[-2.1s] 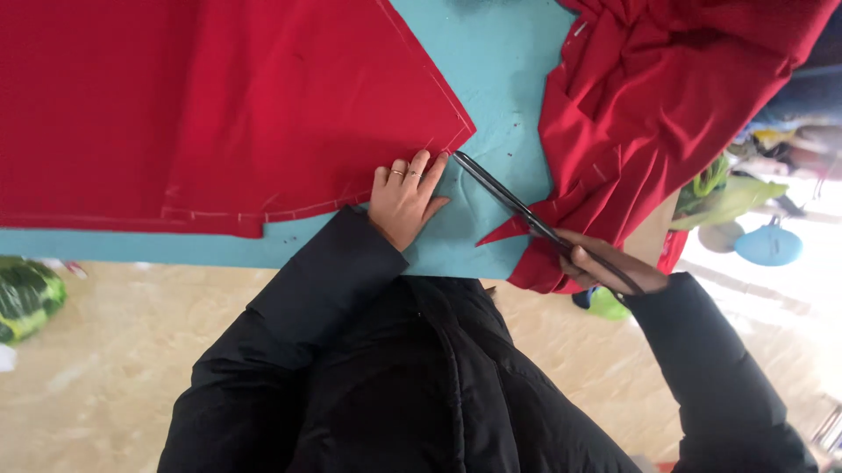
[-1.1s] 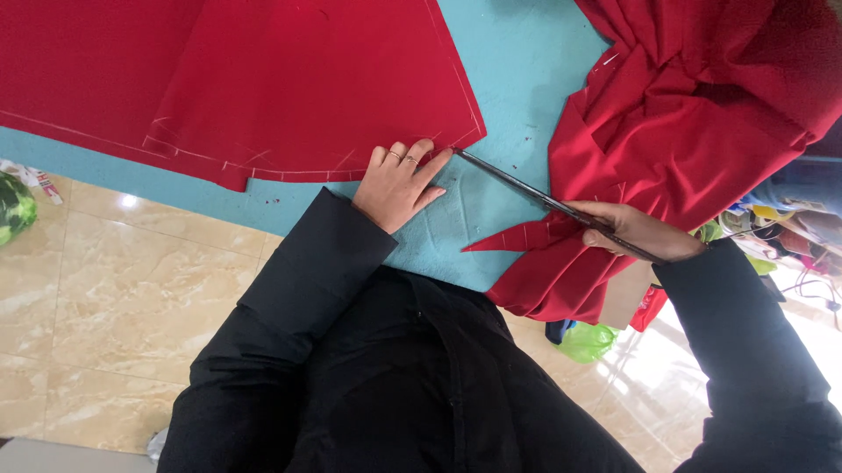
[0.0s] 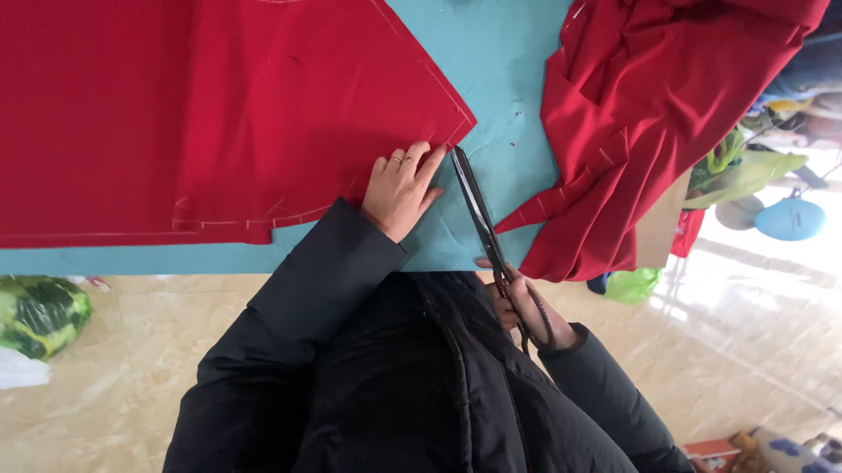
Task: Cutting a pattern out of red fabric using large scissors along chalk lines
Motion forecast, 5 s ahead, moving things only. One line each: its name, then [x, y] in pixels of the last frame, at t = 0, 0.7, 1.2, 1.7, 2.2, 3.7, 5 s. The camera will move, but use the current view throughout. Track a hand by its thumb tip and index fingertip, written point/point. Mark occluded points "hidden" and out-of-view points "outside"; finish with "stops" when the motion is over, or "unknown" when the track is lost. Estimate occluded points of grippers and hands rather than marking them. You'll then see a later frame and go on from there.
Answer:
large metal scissors: [493, 250] [472, 258] [502, 256] [516, 240] [506, 229] [459, 176] [445, 184]
chalk-marked red fabric pattern piece: [237, 118] [237, 118] [237, 118] [216, 128] [192, 155] [263, 196] [241, 195]
left hand: [440, 187]/[444, 148] [435, 191]/[441, 149] [390, 183]/[410, 166] [311, 198]/[316, 187] [195, 193]/[191, 201] [367, 231]/[373, 218] [369, 221]/[375, 217]
right hand: [519, 270]/[484, 266] [474, 282]/[459, 265] [517, 290]/[485, 273] [537, 273]/[498, 257] [543, 261]/[498, 241] [491, 178]/[470, 183] [471, 193]/[449, 183]

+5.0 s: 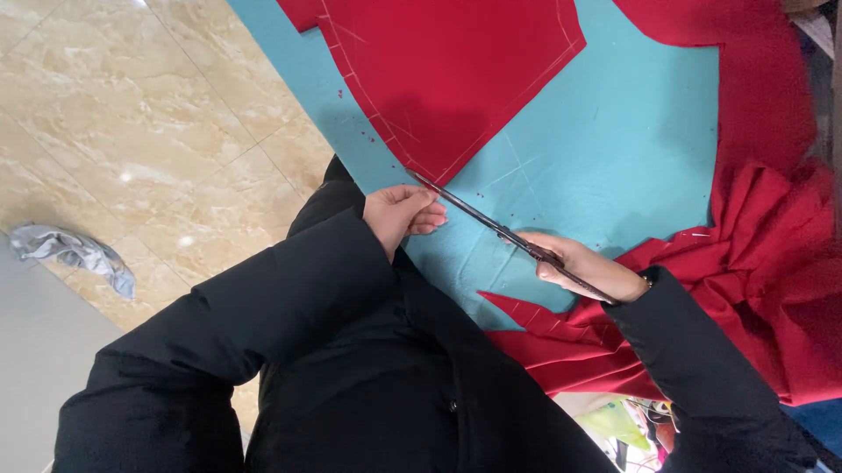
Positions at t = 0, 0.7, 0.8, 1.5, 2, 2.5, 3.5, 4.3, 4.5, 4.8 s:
large metal scissors: [513, 238] [511, 242] [510, 242] [504, 238] [513, 247] [625, 241] [528, 210] [570, 229] [540, 244] [461, 267]
chalk-marked red fabric pattern piece: [441, 79] [440, 82] [438, 82] [433, 79] [438, 60] [438, 60] [438, 60] [438, 60] outside outside
small red fabric sliver: hidden hidden hidden [427, 184] [432, 195] [545, 208] stops
left hand: [433, 194]/[437, 195] [436, 196]/[440, 195] [434, 195]/[440, 195] [436, 195]/[440, 195] [439, 206]/[443, 207] [508, 281]/[528, 256] [337, 156]/[355, 159] [310, 144]/[333, 136] [386, 123]/[411, 92] [433, 147]/[464, 120]
right hand: [530, 269]/[509, 238] [529, 268]/[504, 248] [528, 266]/[501, 249] [525, 262]/[497, 255] [536, 280]/[509, 263] [588, 274]/[625, 258] [468, 227]/[509, 245] [534, 238]/[564, 245] [505, 262]/[516, 255] [417, 282]/[437, 272]

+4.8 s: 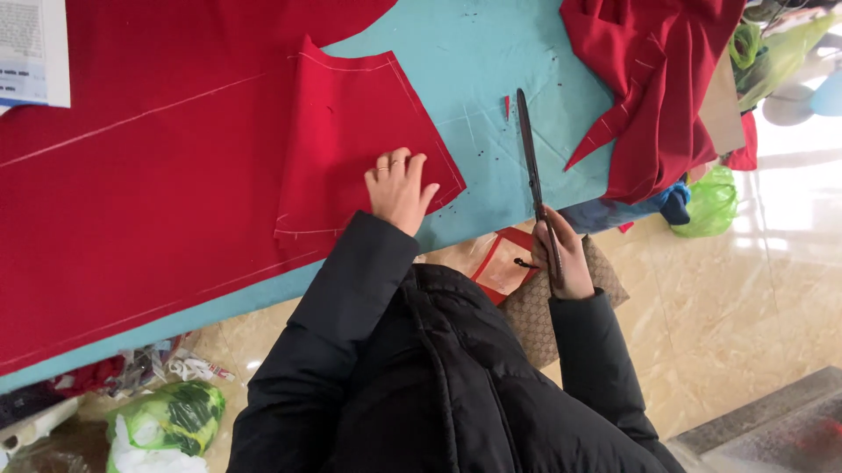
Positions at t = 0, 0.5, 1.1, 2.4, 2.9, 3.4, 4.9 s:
large metal scissors: [535, 187] [494, 96] [483, 100] stops
chalk-marked red fabric pattern piece: [224, 191] [92, 231] [233, 184] [233, 184] [240, 199] [223, 214] [382, 160]
left hand: [435, 186]/[422, 158] [326, 233]/[318, 217] [271, 316]/[256, 311] outside outside outside outside
right hand: [538, 225]/[535, 207] [499, 137]/[518, 109] [413, 142]/[431, 95] outside [233, 206]/[248, 164] [252, 196]/[273, 187] [353, 115]/[372, 99]

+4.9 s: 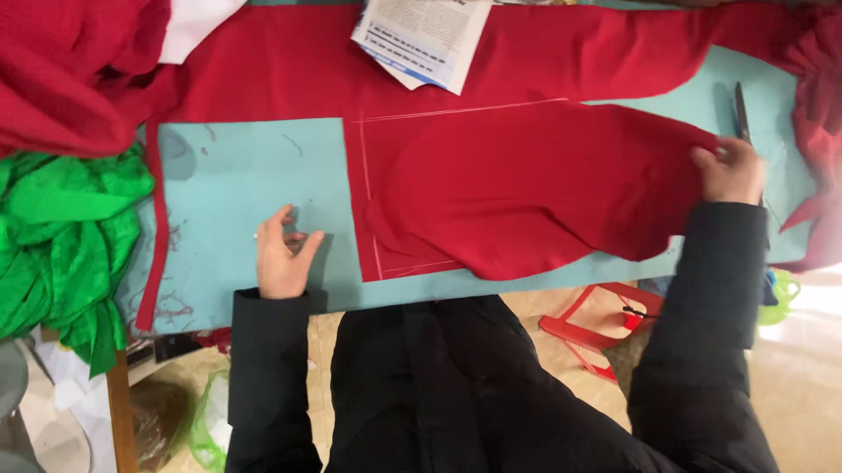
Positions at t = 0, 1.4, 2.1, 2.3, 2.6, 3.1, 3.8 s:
large metal scissors: [746, 138] [746, 138] [746, 138] [746, 138] [746, 138] [746, 138] [731, 166]
chalk-marked red fabric pattern piece: [526, 191] [388, 183] [498, 249] [612, 318] [743, 391] [660, 359] [660, 359]
left hand: [318, 233]/[290, 207] [360, 202]/[351, 204] [511, 265]/[502, 243] [619, 312]/[624, 290] [637, 277]/[654, 235] [637, 287]/[665, 234] [553, 246]/[553, 206]
right hand: [696, 150]/[712, 142] [393, 231]/[393, 196] [560, 280]/[535, 255] [672, 353]/[641, 335] [779, 405]/[770, 402] [646, 388]/[648, 401] [701, 200]/[736, 190]

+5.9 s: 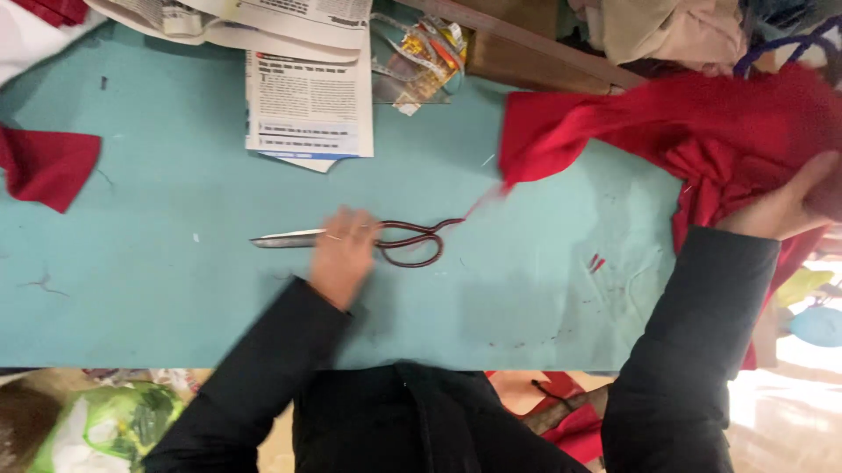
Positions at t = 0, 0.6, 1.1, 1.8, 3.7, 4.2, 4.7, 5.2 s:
large metal scissors: [362, 236] [211, 226] [141, 117] [97, 80] stops
large crumpled red fabric remnant: [737, 145] [694, 158] [719, 165] [706, 122] [740, 234] [627, 212] [426, 200] [367, 188]
newspaper sheets: [305, 79] [305, 79] [305, 79] [301, 68] [258, 2] stops
left hand: [372, 255]/[377, 226] [225, 237]/[199, 224] [156, 114]/[117, 125] [267, 32]/[240, 59] unknown
right hand: [807, 152]/[833, 152] [570, 170]/[612, 116] [632, 126]/[645, 115] [541, 170]/[568, 136] [686, 251]/[694, 253] [443, 217]/[457, 191] [532, 249]/[580, 233] [510, 233]/[526, 224]

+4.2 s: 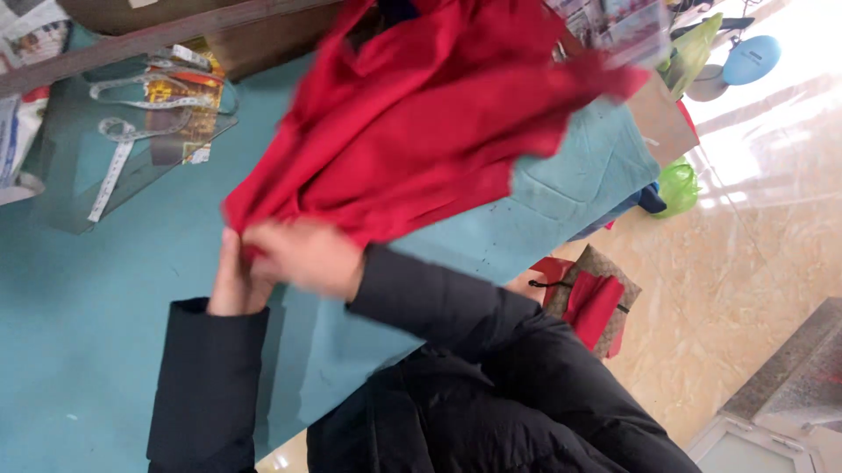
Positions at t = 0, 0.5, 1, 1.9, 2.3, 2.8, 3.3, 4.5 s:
large crumpled red fabric remnant: [421, 131] [210, 264] [173, 278] [159, 257] [123, 311] [154, 293] [111, 344] [246, 250]
left hand: [228, 233]/[266, 222] outside [47, 399]/[41, 389] [42, 401]/[37, 392] outside [158, 387]/[152, 388] outside/[76, 466] [158, 269]/[119, 276]
right hand: [293, 238]/[286, 206] [397, 208]/[429, 162] [376, 202]/[389, 181] [370, 157]/[378, 141] [273, 306]/[257, 301] [253, 313]/[255, 303] [318, 198]/[307, 208] [375, 177]/[389, 150]

